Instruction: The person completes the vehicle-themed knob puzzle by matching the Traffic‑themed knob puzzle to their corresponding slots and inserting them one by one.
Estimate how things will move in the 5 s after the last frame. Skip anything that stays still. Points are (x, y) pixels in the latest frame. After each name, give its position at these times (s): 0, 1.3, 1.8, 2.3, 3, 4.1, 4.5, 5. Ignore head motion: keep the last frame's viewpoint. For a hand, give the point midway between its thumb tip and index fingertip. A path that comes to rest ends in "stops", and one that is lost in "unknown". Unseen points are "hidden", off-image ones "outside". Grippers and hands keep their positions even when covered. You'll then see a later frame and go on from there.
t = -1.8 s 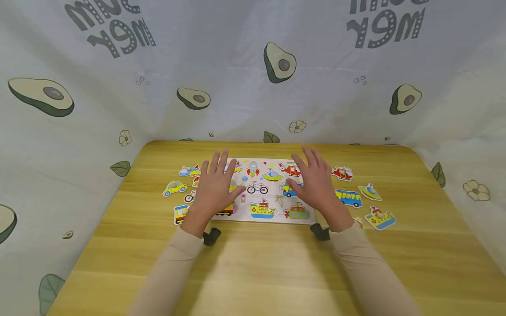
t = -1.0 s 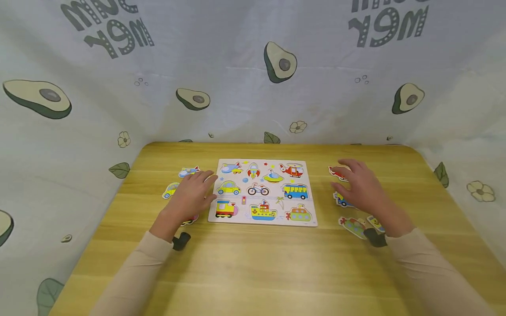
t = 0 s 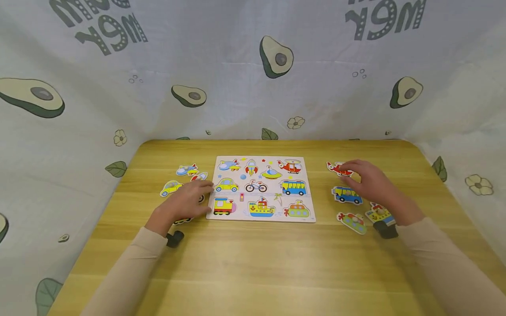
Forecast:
red helicopter puzzle piece: (340, 170) (340, 170) (339, 168) (339, 168) (338, 168) (339, 166) (331, 160) (321, 159)
right hand: (351, 176) (354, 172) (352, 167) (352, 166) (351, 169) (352, 167) (343, 161) (335, 158)

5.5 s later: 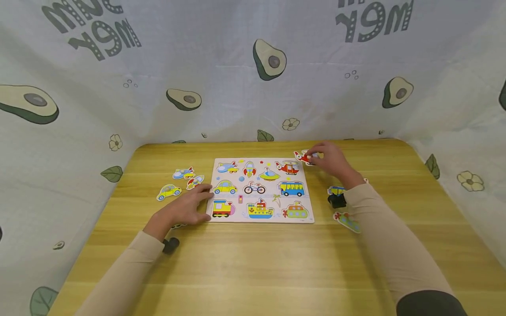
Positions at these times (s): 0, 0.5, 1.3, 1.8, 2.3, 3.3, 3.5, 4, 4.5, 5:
red helicopter puzzle piece: (306, 158) (294, 161) (287, 166) stops
right hand: (319, 157) (307, 160) (299, 163) (299, 166) (297, 167) (334, 164) (354, 172) (379, 184) stops

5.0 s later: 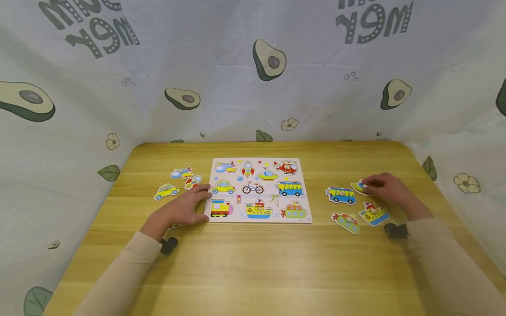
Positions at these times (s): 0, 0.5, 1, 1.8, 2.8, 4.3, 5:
yellow UFO puzzle piece: (362, 187) (363, 187) (351, 173) (300, 160) (270, 170) (267, 174) (267, 174)
right hand: (374, 187) (375, 186) (363, 170) (312, 159) (282, 169) (277, 173) (276, 175)

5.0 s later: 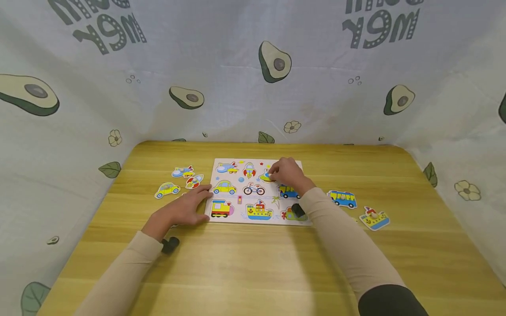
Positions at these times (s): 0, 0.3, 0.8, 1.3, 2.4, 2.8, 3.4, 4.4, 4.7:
blue bus puzzle piece: (342, 198) (342, 198) (342, 198) (342, 198) (342, 198) (341, 199) (341, 198) (327, 186) (315, 186)
right hand: (278, 177) (278, 176) (294, 170) (326, 182) (360, 196) (353, 199) (352, 200) (339, 186) (325, 186)

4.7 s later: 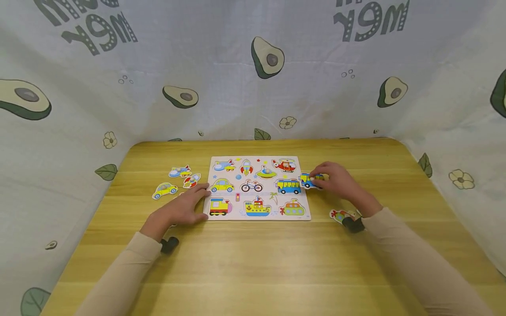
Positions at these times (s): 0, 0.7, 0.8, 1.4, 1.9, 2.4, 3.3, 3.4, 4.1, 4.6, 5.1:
blue bus puzzle piece: (311, 181) (292, 184) (291, 184) stops
right hand: (322, 181) (302, 185) (302, 185) (296, 187) (297, 187) (295, 186) (354, 192) (360, 194) (386, 207) (381, 210) (379, 208)

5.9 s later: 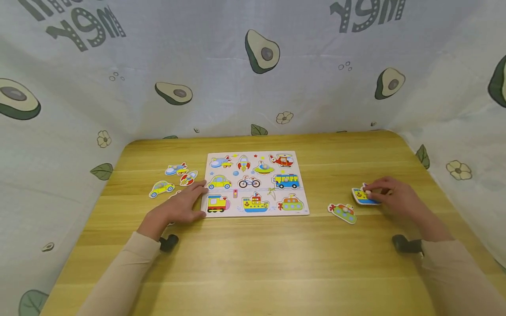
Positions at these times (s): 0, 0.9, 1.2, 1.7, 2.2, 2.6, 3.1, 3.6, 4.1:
yellow and blue ship puzzle piece: (366, 195) (329, 193) (309, 194) (275, 198) (262, 202) (255, 206) stops
right hand: (377, 193) (339, 192) (319, 194) (284, 197) (269, 201) (264, 205) (263, 206) (261, 206) (267, 206)

